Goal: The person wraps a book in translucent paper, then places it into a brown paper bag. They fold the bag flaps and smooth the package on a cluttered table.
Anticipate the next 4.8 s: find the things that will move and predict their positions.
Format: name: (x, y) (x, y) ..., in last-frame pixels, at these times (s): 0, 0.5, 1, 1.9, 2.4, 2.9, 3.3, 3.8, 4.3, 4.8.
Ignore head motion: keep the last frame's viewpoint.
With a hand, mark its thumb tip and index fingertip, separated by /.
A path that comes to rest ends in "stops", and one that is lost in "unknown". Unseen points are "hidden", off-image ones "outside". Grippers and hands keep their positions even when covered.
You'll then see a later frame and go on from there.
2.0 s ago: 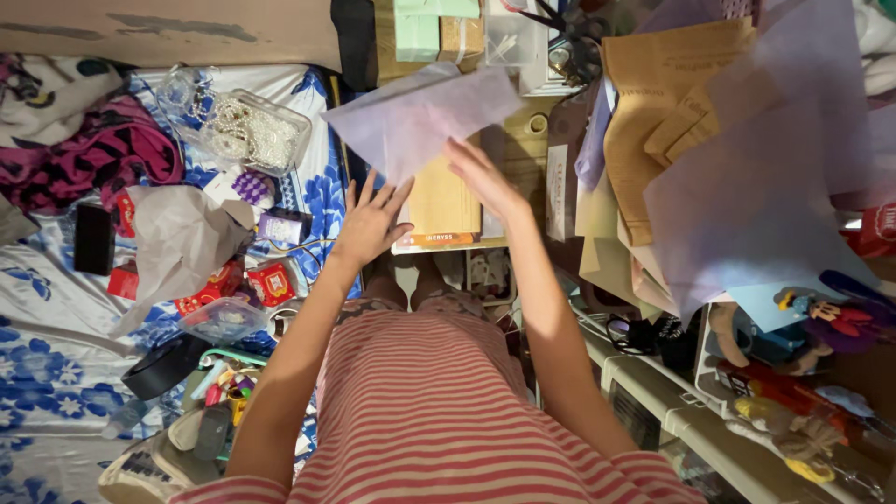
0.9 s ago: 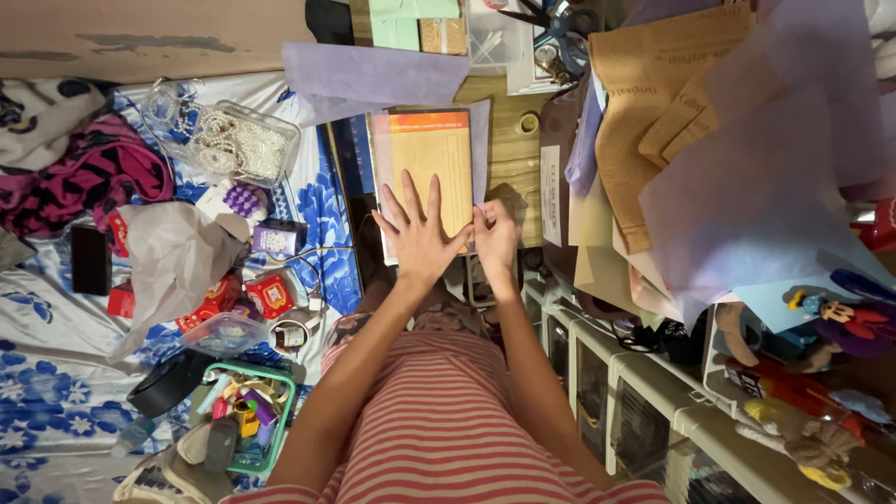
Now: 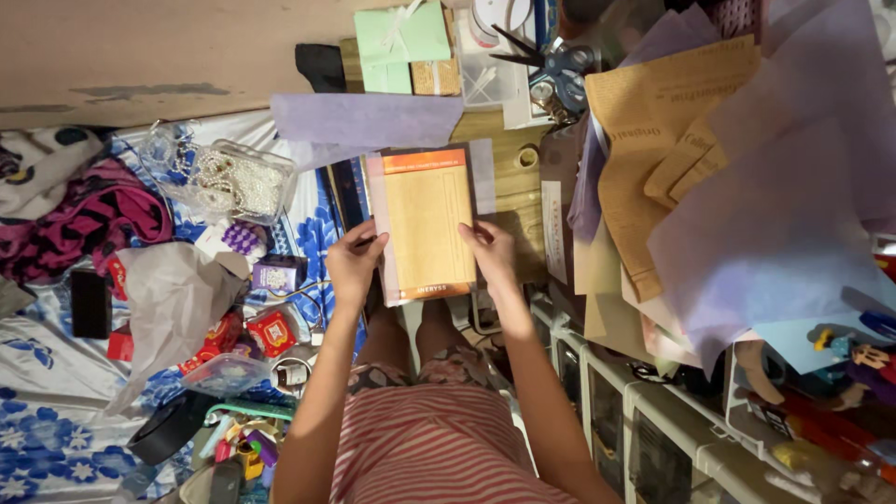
square translucent lavender paper: (367, 125) (367, 125) (367, 125) (367, 125) (367, 125) (367, 125) (367, 125) (353, 129) (416, 195) (428, 218)
left hand: (384, 237)/(375, 223) (385, 239)/(375, 224) (388, 238)/(364, 208) (477, 259)/(460, 216) (455, 253)/(458, 208) (464, 258)/(462, 213) (466, 257)/(459, 211) (465, 254)/(459, 213) (479, 261)/(475, 244) (446, 261)/(459, 242)
right hand: (462, 229)/(465, 223) (466, 230)/(471, 218) (465, 222)/(468, 219) (476, 243)/(483, 230) (464, 241)/(463, 233) (434, 128)/(445, 123) (454, 131)/(460, 127) (425, 105)/(452, 95) (466, 259)/(508, 213) (453, 311)/(446, 303)

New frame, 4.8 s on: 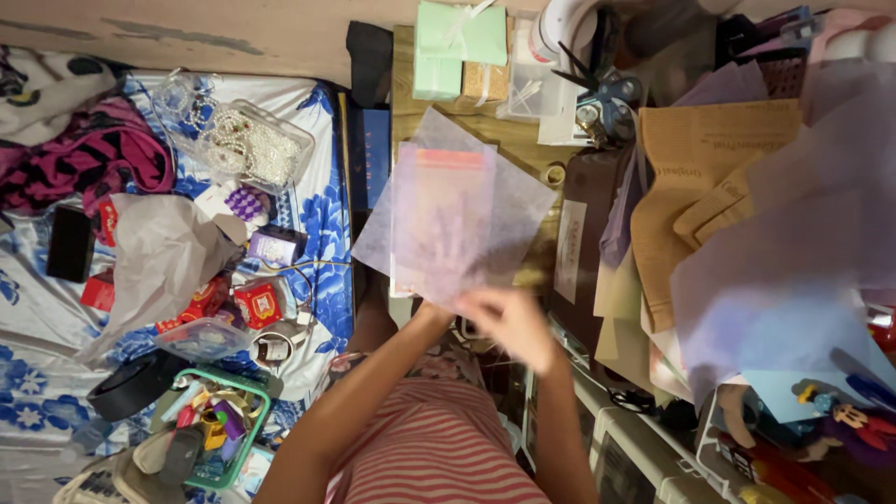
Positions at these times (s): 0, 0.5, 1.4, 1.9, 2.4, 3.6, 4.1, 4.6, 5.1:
square translucent lavender paper: (452, 213) (441, 218) (442, 221) (441, 221) (445, 219) (442, 232) stops
left hand: (458, 258)/(472, 242) (450, 247)/(470, 230) (435, 247)/(472, 230) (414, 251)/(424, 216) (434, 240)/(473, 225) (450, 247)/(471, 232) (454, 260)/(470, 245) (486, 339)/(491, 311) (411, 288)/(422, 282)
right hand: (463, 309)/(456, 300) (434, 224)/(439, 186) (401, 255)/(392, 218) (396, 262)/(392, 221) (431, 223)/(437, 185) (408, 232)/(415, 191) (400, 229)/(411, 185) stops

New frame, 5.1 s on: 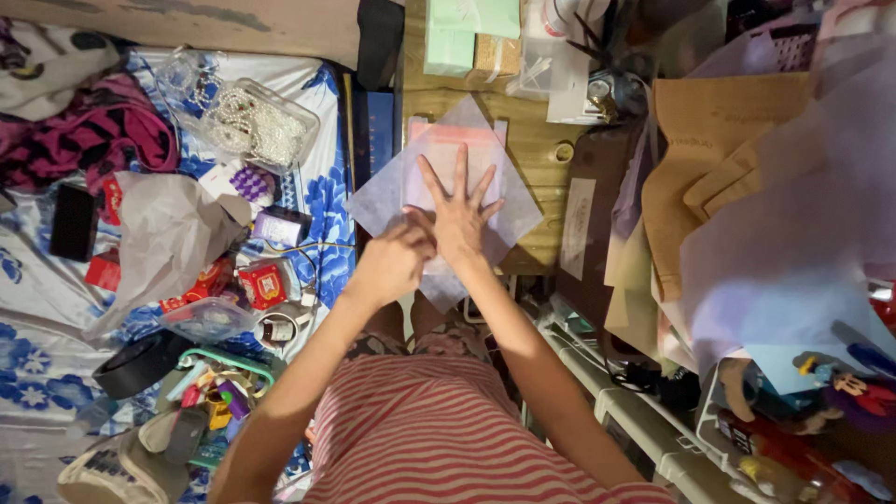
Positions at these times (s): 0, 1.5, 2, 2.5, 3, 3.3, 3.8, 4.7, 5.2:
tan book with orange bands: (454, 199) (454, 199) (449, 198) (452, 198) (462, 194) (453, 203) (443, 205) (446, 226) (443, 235)
square translucent lavender paper: (445, 204) (453, 201) (449, 198) (452, 198) (462, 192) (454, 203) (443, 206) (446, 226) (443, 236)
left hand: (418, 263)/(429, 257) (424, 223)/(431, 183) (428, 228)/(421, 183) (423, 203)/(401, 189) (446, 202)/(418, 176) (436, 207)/(426, 183) (414, 209)/(416, 207) (414, 268)/(420, 252) (403, 277)/(420, 275)
right hand: (404, 211)/(421, 161) (446, 221)/(456, 186) (476, 213)/(493, 188) (498, 196)/(512, 188) (498, 200)/(509, 190) (494, 203)/(503, 192) (487, 196)/(482, 192) (489, 245)/(477, 239) (489, 276)/(474, 267)

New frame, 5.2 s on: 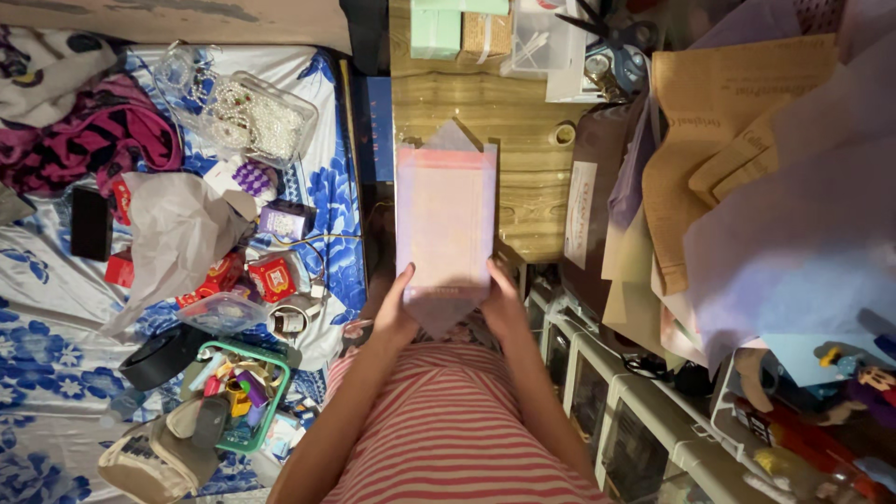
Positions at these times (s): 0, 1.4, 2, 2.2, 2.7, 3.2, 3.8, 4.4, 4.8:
tan book with orange bands: (447, 224) (456, 236) (469, 229) (467, 223) (463, 238) (434, 235) (432, 216) (435, 215) (447, 185)
square translucent lavender paper: (447, 225) (456, 232) (469, 224) (467, 220) (463, 236) (434, 236) (432, 216) (435, 215) (447, 185)
left hand: (406, 268)/(425, 265) (410, 307)/(417, 277) (434, 295)/(437, 295) (443, 296)/(446, 281) (451, 287)/(439, 283) (411, 275)/(400, 267) (397, 269)/(392, 262) (383, 259)/(382, 252) (378, 182)/(380, 183)
right hand: (494, 265)/(480, 256) (465, 306)/(468, 290) (473, 297)/(476, 279) (475, 297)/(472, 281) (475, 324)/(473, 306) (465, 203)/(473, 171) (470, 163)/(472, 152) (489, 174)/(490, 159) (517, 182)/(519, 174)

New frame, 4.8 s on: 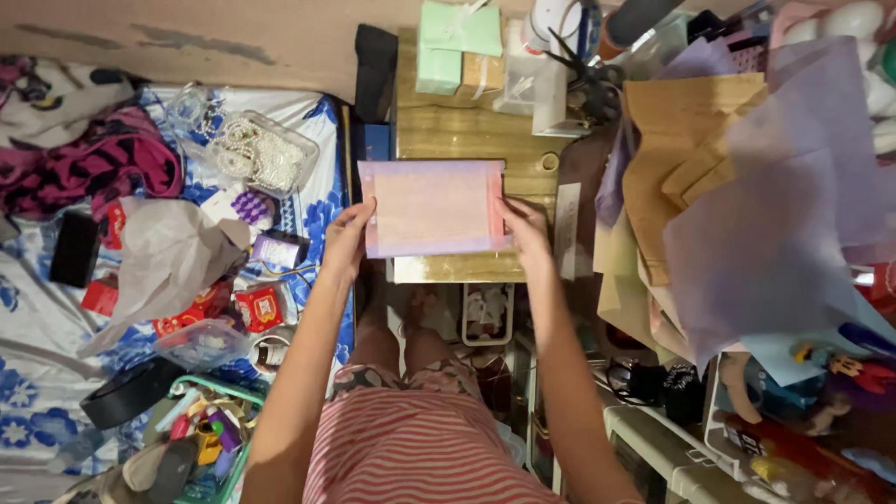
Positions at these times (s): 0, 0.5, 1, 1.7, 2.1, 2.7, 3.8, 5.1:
tan book with orange bands: (434, 209) (454, 201) (460, 200) (461, 202) (461, 202) (452, 201) (433, 220) (426, 207)
square translucent lavender paper: (434, 209) (454, 201) (460, 200) (461, 202) (461, 202) (452, 201) (433, 224) (425, 214)
left hand: (370, 204)/(371, 206) (398, 190)/(390, 193) (400, 191)/(393, 194) (464, 212)/(463, 169) (460, 213)/(460, 172) (397, 198)/(393, 193) (367, 224)/(368, 216) (363, 214)/(368, 213)
right hand: (498, 208)/(500, 202) (518, 208)/(518, 203) (525, 200)/(527, 214) (461, 209)/(482, 171) (460, 209)/(481, 172) (505, 212)/(516, 203) (498, 214)/(493, 217) (480, 200)/(477, 204)

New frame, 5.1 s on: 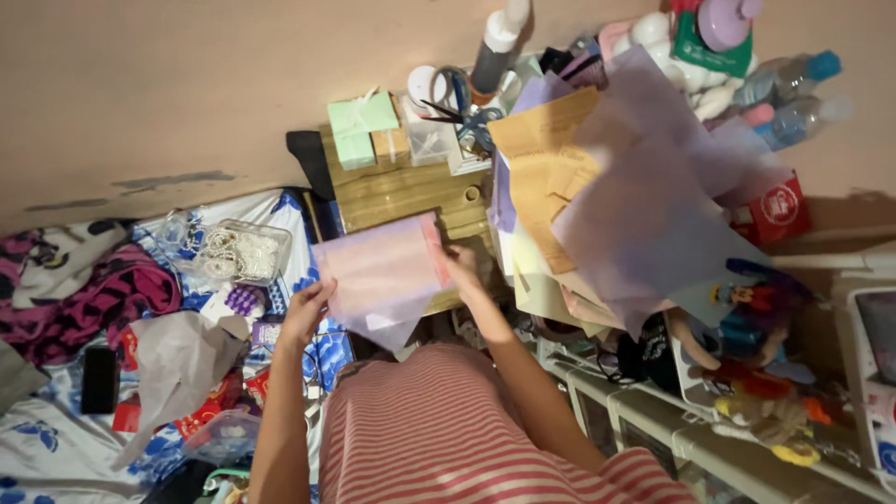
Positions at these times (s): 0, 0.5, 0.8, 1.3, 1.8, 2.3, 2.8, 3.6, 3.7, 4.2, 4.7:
stack of assorted wrapping papers: (623, 196) (623, 196) (623, 196) (612, 200) (617, 206) (603, 195) (598, 184) (594, 182) (594, 181) (590, 185) (588, 208)
yellow paper sheet: hidden hidden hidden hidden (599, 304) (585, 281) (582, 263) (570, 289) (570, 289) (599, 334) (599, 334)
left hand: (332, 286)/(338, 284) (345, 269)/(329, 261) (370, 264)/(359, 238) (495, 230)/(515, 220) (511, 231)/(532, 215) (506, 274)/(526, 259) (516, 246)/(531, 242) (487, 260)/(525, 249) (484, 261)/(527, 247) (508, 234)/(560, 209) (490, 272)/(496, 265)
right hand: (434, 248)/(434, 252) (441, 241)/(450, 234) (443, 291)/(451, 257) (528, 297)/(546, 230) (590, 275)/(641, 243) (596, 240)/(646, 187) (602, 220)/(651, 167) (603, 215)/(640, 160) (602, 213)/(637, 158) (592, 220)/(620, 169) (551, 268)/(567, 247)

